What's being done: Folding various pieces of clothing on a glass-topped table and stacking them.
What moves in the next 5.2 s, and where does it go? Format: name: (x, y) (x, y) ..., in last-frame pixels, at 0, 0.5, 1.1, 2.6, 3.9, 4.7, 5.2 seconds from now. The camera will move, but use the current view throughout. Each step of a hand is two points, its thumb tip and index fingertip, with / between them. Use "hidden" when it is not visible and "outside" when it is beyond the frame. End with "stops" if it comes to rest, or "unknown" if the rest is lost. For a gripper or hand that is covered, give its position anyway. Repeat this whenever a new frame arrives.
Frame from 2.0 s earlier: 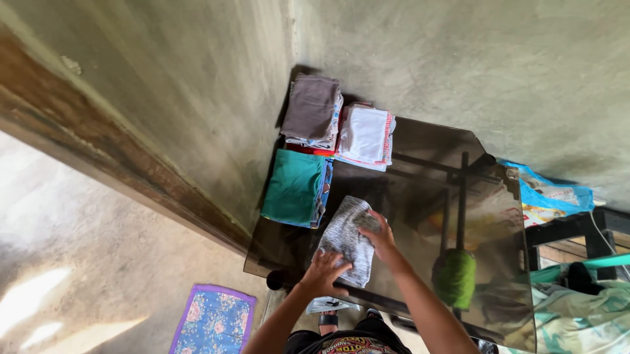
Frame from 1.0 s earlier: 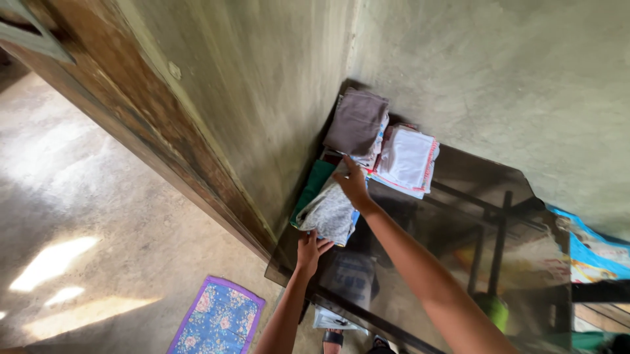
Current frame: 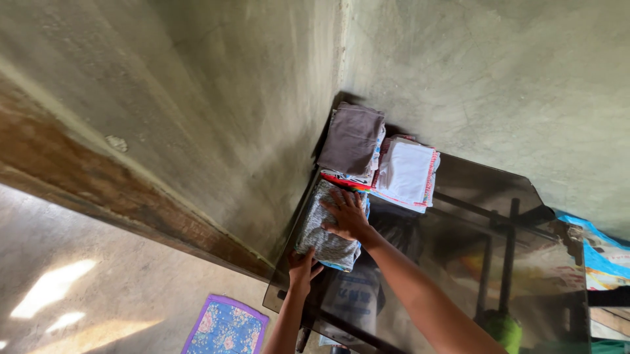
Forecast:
folded gray heathered garment: (331, 224) (347, 229) (352, 232) (352, 232) hidden hidden hidden
stack of folded teal and blue clothes: (335, 229) (335, 229) (335, 229) (335, 229) hidden hidden (414, 223)
stack of folded white and red-trimmed clothes: (406, 173) (406, 173) (406, 173) (429, 192) (345, 232) (367, 237) (420, 212)
left hand: (313, 248)/(304, 245) (336, 234)/(329, 214) (373, 255)/(360, 210) (363, 224)/(357, 215) (329, 218)/(320, 203) (349, 222)/(337, 211) (408, 197)/(398, 189)
right hand: (320, 226)/(320, 200) (350, 225)/(345, 203) (369, 221)/(363, 204) (439, 187)/(443, 185) (355, 232)/(369, 211) (380, 240)/(386, 228) (430, 215)/(435, 210)

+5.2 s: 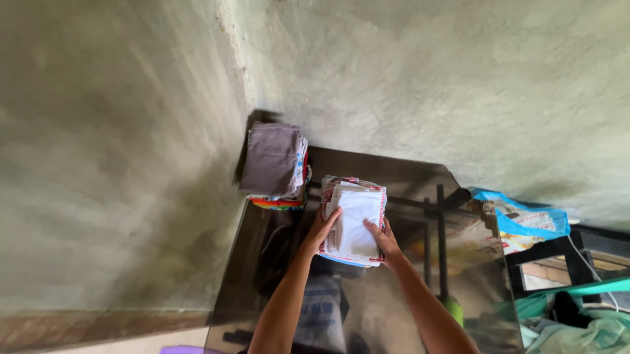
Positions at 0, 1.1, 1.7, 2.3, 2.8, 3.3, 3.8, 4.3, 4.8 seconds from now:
stack of folded teal and blue clothes: (349, 234) (327, 190) (335, 185) stops
stack of folded white and red-trimmed clothes: (353, 221) (330, 174) (340, 173) stops
left hand: (341, 208)/(334, 200) (326, 206)/(321, 199) (331, 227)/(318, 215) (359, 310)/(364, 284) (423, 336)/(435, 314) (466, 342)/(473, 326) (479, 335)/(483, 321) (487, 334)/(492, 323) (536, 322)/(541, 342)
right hand: (366, 221)/(372, 213) (338, 175)/(356, 172) (361, 212)/(362, 204) (408, 336)/(420, 311) outside outside outside outside outside/(539, 344)

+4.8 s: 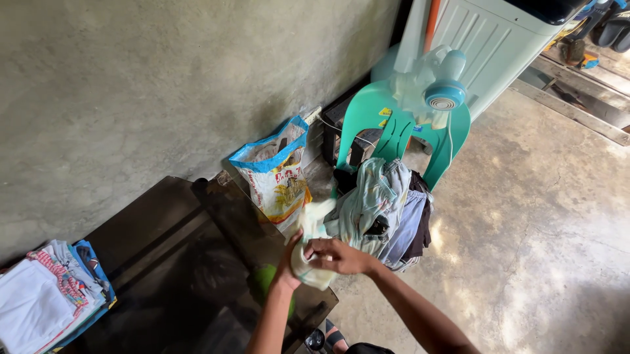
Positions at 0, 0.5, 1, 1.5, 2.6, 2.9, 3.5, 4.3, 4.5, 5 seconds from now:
cream garment with teal print: (311, 248) (288, 265) (295, 268) (297, 270) (295, 273) (254, 279) (213, 337) stops
bunch of lavender and pale gray clothes: (399, 209) (399, 209) (402, 210) (405, 206) (392, 191) (327, 191) (241, 260) (229, 266) stops
bunch of black and dark maroon clothes: (421, 218) (421, 218) (421, 218) (421, 218) (421, 218) (421, 218) (421, 218) (421, 218) (421, 218) (394, 191)
white faintly printed pants: (362, 205) (362, 205) (360, 211) (359, 206) (353, 208) (295, 220) (267, 282) (253, 291) stops
left hand: (298, 231)/(317, 236) (286, 264)/(267, 230) (294, 260)/(287, 238) (300, 259)/(294, 240) (293, 264)/(284, 239) (251, 270)/(238, 243) (229, 301)/(190, 300) (336, 254)/(339, 230) (340, 249)/(343, 227) (335, 245)/(342, 227)
right hand: (320, 257)/(307, 246) (366, 217)/(368, 206) (377, 210)/(396, 198) (378, 204)/(387, 213) (380, 209)/(394, 207) (332, 209)/(338, 190) (251, 309)/(232, 277) (382, 231)/(399, 207) (372, 227)/(395, 195) (406, 213)/(394, 201)

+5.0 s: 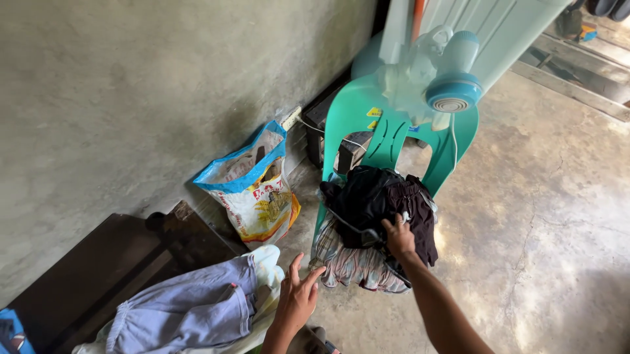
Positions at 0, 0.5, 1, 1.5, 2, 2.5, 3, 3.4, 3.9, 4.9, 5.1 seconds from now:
bunch of black and dark maroon clothes: (380, 211) (384, 223) (164, 266) (70, 296) (93, 286) stops
bunch of navy, gray and turquoise clothes: hidden hidden hidden (374, 217) (374, 217) (374, 217) (374, 217) (378, 222) (386, 222) (310, 215) (230, 215)
left hand: (315, 286)/(322, 265) (291, 293)/(294, 272) (223, 319)/(218, 300) outside/(163, 342) (234, 319)/(232, 299) (316, 296)/(319, 276) (329, 295)/(331, 276) (330, 296)/(331, 277) (330, 297)/(332, 276) (294, 304)/(294, 286) (260, 311)/(257, 293)
right hand: (394, 231)/(381, 218) (406, 208)/(406, 192) (267, 212)/(247, 190) (179, 252)/(136, 272) (280, 263)/(264, 254) (369, 257)/(365, 234) (364, 250)/(381, 207) (396, 215)/(401, 209) (366, 257)/(381, 214) (339, 223)/(331, 194) (264, 231)/(245, 200)

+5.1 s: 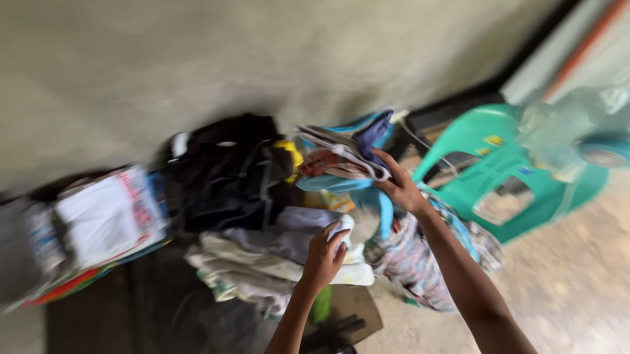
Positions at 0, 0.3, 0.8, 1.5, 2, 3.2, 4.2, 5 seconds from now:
cream garment with teal print: (236, 292) (236, 292) (236, 292) (236, 292) (236, 292) (236, 292) (249, 305) (261, 263)
bunch of lavender and pale gray clothes: (281, 246) (281, 246) (281, 246) (281, 246) (281, 246) (281, 246) (260, 279) (284, 240)
bunch of navy, gray and turquoise clothes: (349, 162) (230, 154) (198, 166) stops
light blue cartoon-print garment: (451, 224) (451, 224) (451, 224) (451, 224) (448, 230) (225, 159) (236, 151) (236, 151)
white faintly printed pants: (295, 270) (295, 270) (295, 270) (295, 270) (295, 270) (295, 270) (274, 270) (350, 267)
left hand: (343, 247)/(347, 232) (281, 250)/(280, 235) (307, 250)/(309, 234) (400, 276)/(408, 262) (391, 278)/(397, 262) (229, 299)/(212, 284) (247, 288)/(244, 292) (280, 223)/(295, 217)
right hand: (376, 185)/(372, 154) (256, 171)/(226, 163) (335, 206)/(332, 184) (428, 267)/(426, 249) (428, 247)/(443, 229) (246, 229)/(231, 210) (267, 249)/(268, 245) (344, 255)/(342, 230)

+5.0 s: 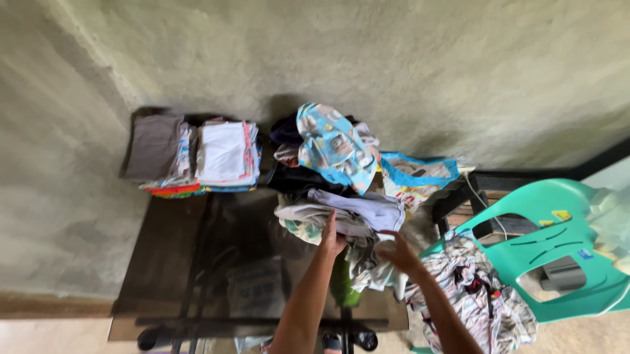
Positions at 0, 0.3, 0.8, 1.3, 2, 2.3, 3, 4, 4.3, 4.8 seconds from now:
cream garment with teal print: (307, 230) (305, 206) (300, 198) (292, 206) stops
bunch of lavender and pale gray clothes: (340, 214) (338, 190) (336, 182) (315, 193) stops
white faintly printed pants: (378, 265) (369, 257) (360, 250) (331, 229) (280, 244) (280, 258) (226, 211) (221, 239) (214, 239) (239, 242)
left hand: (333, 207)/(344, 208) (326, 178)/(336, 174) (329, 179)/(338, 183) (313, 237)/(326, 241) (260, 240)/(262, 224) (277, 275)/(274, 260) (180, 171)/(176, 165) (254, 269)/(250, 260) (246, 265)/(241, 258) (282, 285)/(285, 284)
right hand: (377, 253)/(382, 233) (387, 237)/(383, 226) (370, 214)/(364, 207) (336, 198)/(329, 192) (305, 257)/(300, 248) (279, 240)/(278, 235) (279, 197)/(252, 176) (254, 249)/(250, 248) (242, 238)/(238, 234) (272, 237)/(268, 229)

